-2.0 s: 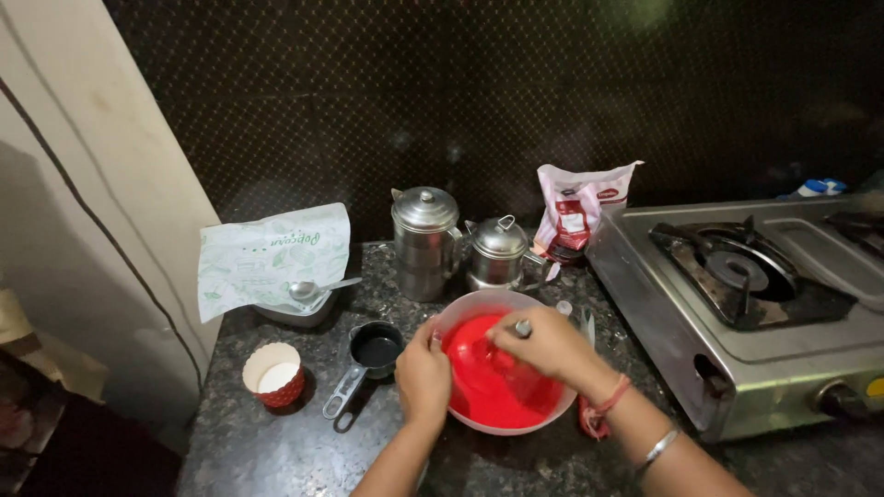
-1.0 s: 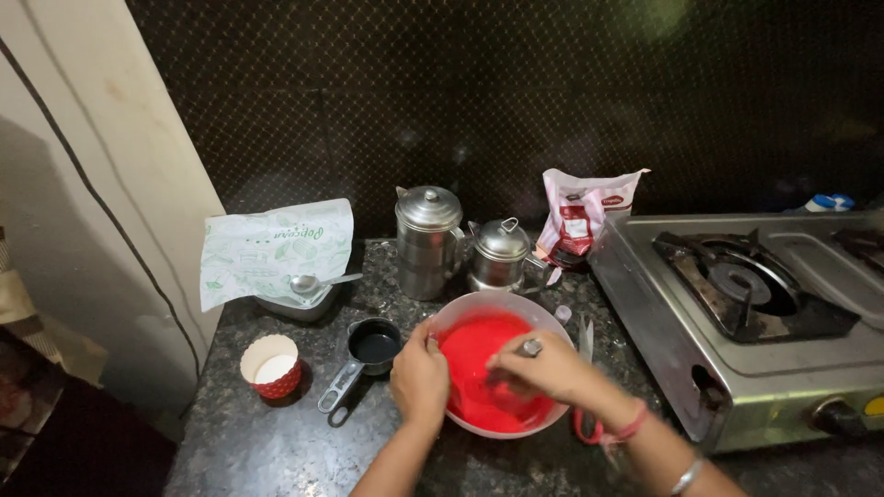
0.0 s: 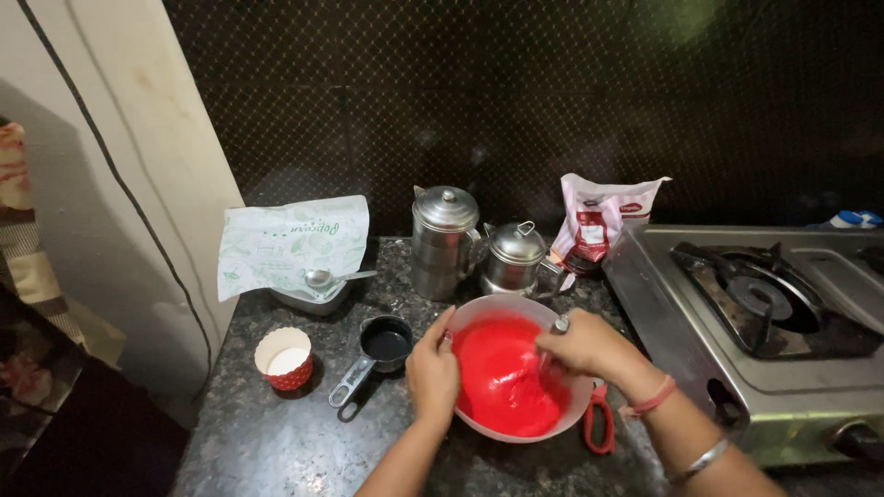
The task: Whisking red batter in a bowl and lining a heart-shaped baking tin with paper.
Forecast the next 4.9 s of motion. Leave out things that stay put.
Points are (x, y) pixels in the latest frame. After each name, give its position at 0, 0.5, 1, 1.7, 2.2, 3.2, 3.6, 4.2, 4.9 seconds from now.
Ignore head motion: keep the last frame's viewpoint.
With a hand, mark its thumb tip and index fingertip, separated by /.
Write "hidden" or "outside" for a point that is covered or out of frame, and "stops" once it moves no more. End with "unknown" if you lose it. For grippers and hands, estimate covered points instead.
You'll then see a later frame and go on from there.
steel wire whisk: (548, 347) (538, 342) (544, 332) (532, 362) (541, 360) (541, 357) (544, 349) (524, 345) (527, 319)
right hand: (539, 340)/(546, 355) (530, 336)/(544, 349) (530, 324)/(531, 333) (513, 364)/(518, 381) (528, 363)/(530, 374) (531, 351)/(538, 359) (536, 347)/(550, 364) (506, 338)/(502, 341) (519, 311)/(524, 307)

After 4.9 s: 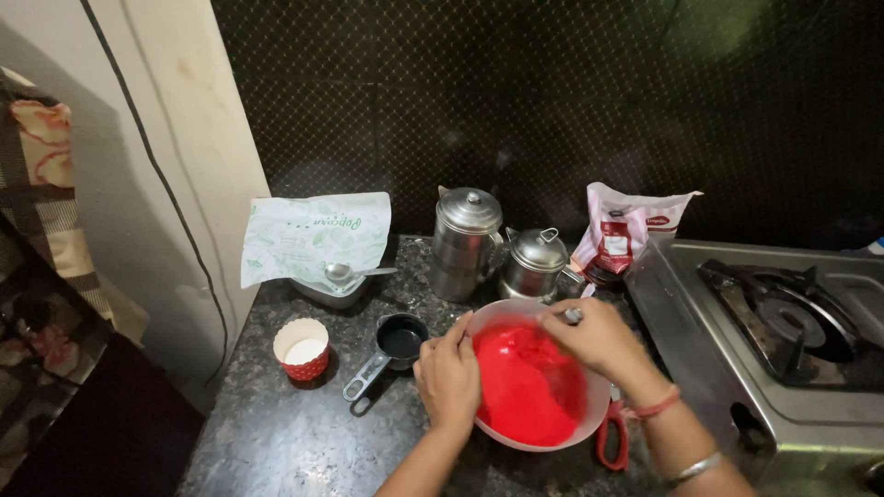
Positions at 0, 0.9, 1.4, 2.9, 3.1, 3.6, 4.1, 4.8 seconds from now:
steel wire whisk: (550, 329) (555, 370) (561, 375) (576, 356) (544, 370) (534, 381) (541, 383) (591, 383)
right hand: (542, 320)/(546, 316) (540, 369)/(548, 385) (545, 371)/(549, 390) (568, 347)/(568, 354) (527, 364)/(517, 371) (516, 380)/(509, 383) (523, 381)/(519, 386) (577, 375)/(574, 383)

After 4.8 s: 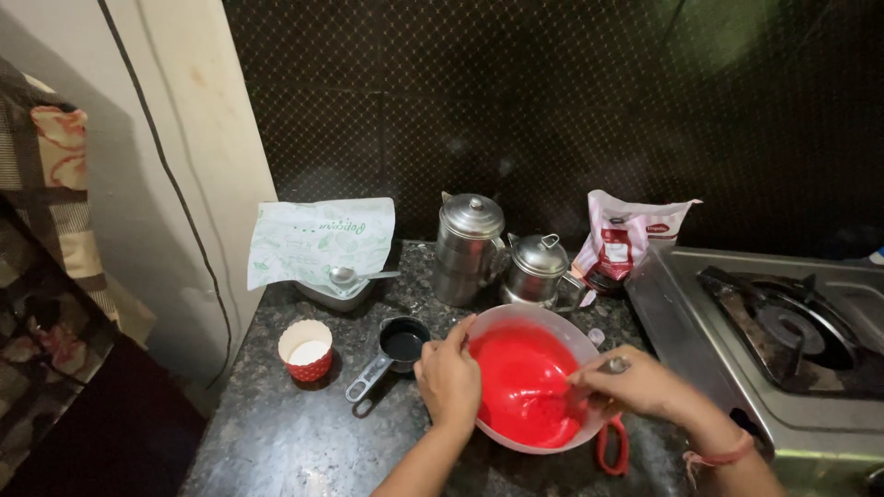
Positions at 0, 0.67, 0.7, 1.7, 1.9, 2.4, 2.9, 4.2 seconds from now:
steel wire whisk: (587, 384) (581, 357) (575, 354) (578, 369) stops
left hand: (465, 344)/(470, 321) (468, 341)/(469, 317) (469, 340)/(469, 317) (492, 328)/(490, 330) (513, 328)/(507, 315) (525, 350)/(524, 344) (529, 356)/(527, 350) (488, 335)/(474, 321)
right hand: (573, 376)/(570, 384) (579, 351)/(573, 351) (575, 349)/(569, 346) (553, 333)/(542, 335) (581, 320)/(531, 322) (571, 351)/(529, 349) (560, 367)/(557, 373) (496, 431)/(491, 371)

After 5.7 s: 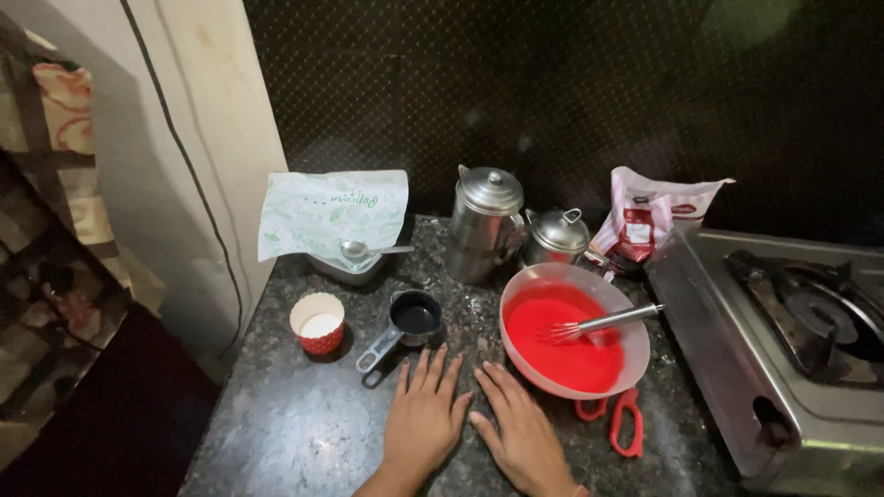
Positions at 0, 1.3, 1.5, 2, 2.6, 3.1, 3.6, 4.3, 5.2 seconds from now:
black measuring cup with grey handle: (410, 323) (410, 323) (410, 323) (410, 323) (410, 323) (410, 323) (410, 323) (419, 322) (429, 318)
left hand: (468, 394)/(455, 358) (466, 391)/(461, 356) (466, 390)/(460, 351) (461, 397)/(456, 350) (467, 386)/(449, 349) (448, 380)/(433, 330) (439, 374)/(421, 330) (435, 376)/(411, 333) (355, 326)/(312, 292)
right hand: (474, 417)/(481, 371) (478, 417)/(491, 365) (480, 417)/(490, 368) (478, 416)/(488, 362) (473, 416)/(477, 357) (465, 417)/(478, 362) (461, 410)/(476, 347) (436, 346)/(438, 333) (435, 331)/(438, 332)

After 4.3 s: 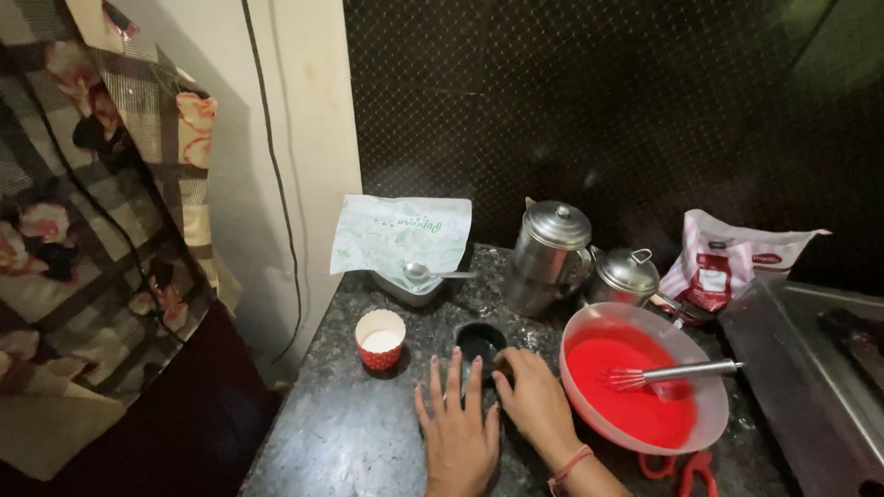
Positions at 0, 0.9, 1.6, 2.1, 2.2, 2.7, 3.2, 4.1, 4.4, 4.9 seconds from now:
black measuring cup with grey handle: (478, 348) (487, 345) (503, 323) (502, 310) (501, 310) (515, 326) stops
red polka-dot paper cup: (380, 340) (380, 332) (466, 302) (463, 280) (462, 281) (467, 282) (500, 289) stops
heart-shaped metal baking tin: (409, 283) (409, 283) (409, 283) (409, 283) (399, 278) (399, 282) (398, 310) (434, 365) (437, 373) (452, 384)
white paper sheet with green print: (402, 237) (402, 237) (402, 237) (402, 237) (392, 232) (390, 237) (386, 265) (416, 315) (419, 321) (429, 331)
small steel spoon: (432, 273) (432, 273) (432, 273) (432, 273) (428, 264) (422, 270) (422, 300) (462, 358) (468, 369) (485, 384)
left hand: (494, 407)/(474, 358) (417, 344)/(381, 307) (450, 321)/(450, 301) (430, 299)/(418, 265) (428, 301)/(412, 262) (415, 298)/(414, 297) (413, 338)/(414, 330) (451, 406)/(454, 398) (454, 423)/(458, 409) (480, 432)/(475, 419)
right hand: (496, 375)/(499, 362) (496, 360)/(499, 360) (485, 336)/(494, 317) (450, 335)/(450, 286) (447, 340)/(451, 289) (448, 333)/(459, 289) (477, 355)/(483, 301) (568, 417)/(556, 361) (570, 418)/(566, 367) (534, 430)/(528, 365)

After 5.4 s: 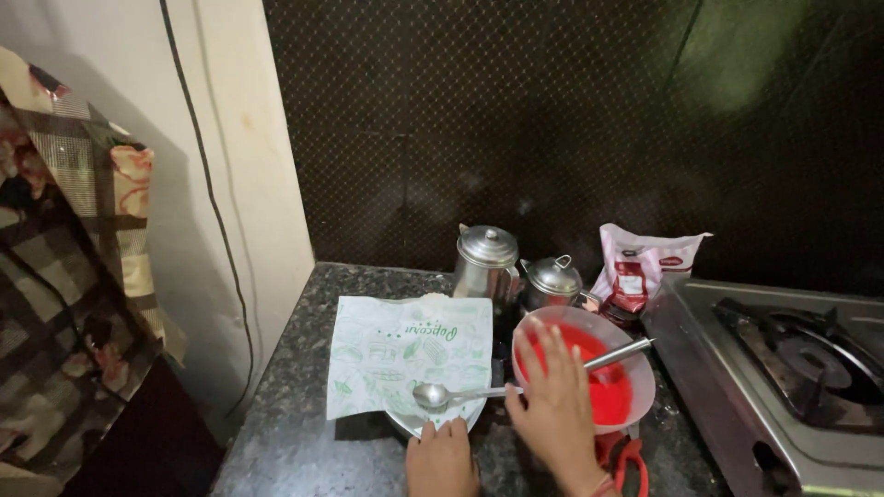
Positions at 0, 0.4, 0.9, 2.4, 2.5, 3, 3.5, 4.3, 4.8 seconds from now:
small steel spoon: (459, 395) (475, 386) (475, 386) (475, 386) (475, 386) (468, 389) (474, 355) (491, 374) (471, 407)
left hand: (466, 457)/(457, 437) (511, 362)/(506, 319) (527, 277)/(528, 215) (560, 229)/(562, 147) (542, 254)/(543, 182) (427, 374)/(426, 340) (402, 399)/(420, 339) (406, 339)/(356, 299) (364, 334)/(320, 331)
right hand: (509, 386)/(523, 331) (555, 343)/(582, 301) (589, 292)/(623, 249) (569, 270)/(590, 205) (543, 306)/(554, 239) (502, 393)/(495, 389) (497, 359)/(501, 355) (518, 354)/(522, 354) (489, 384)/(493, 389)

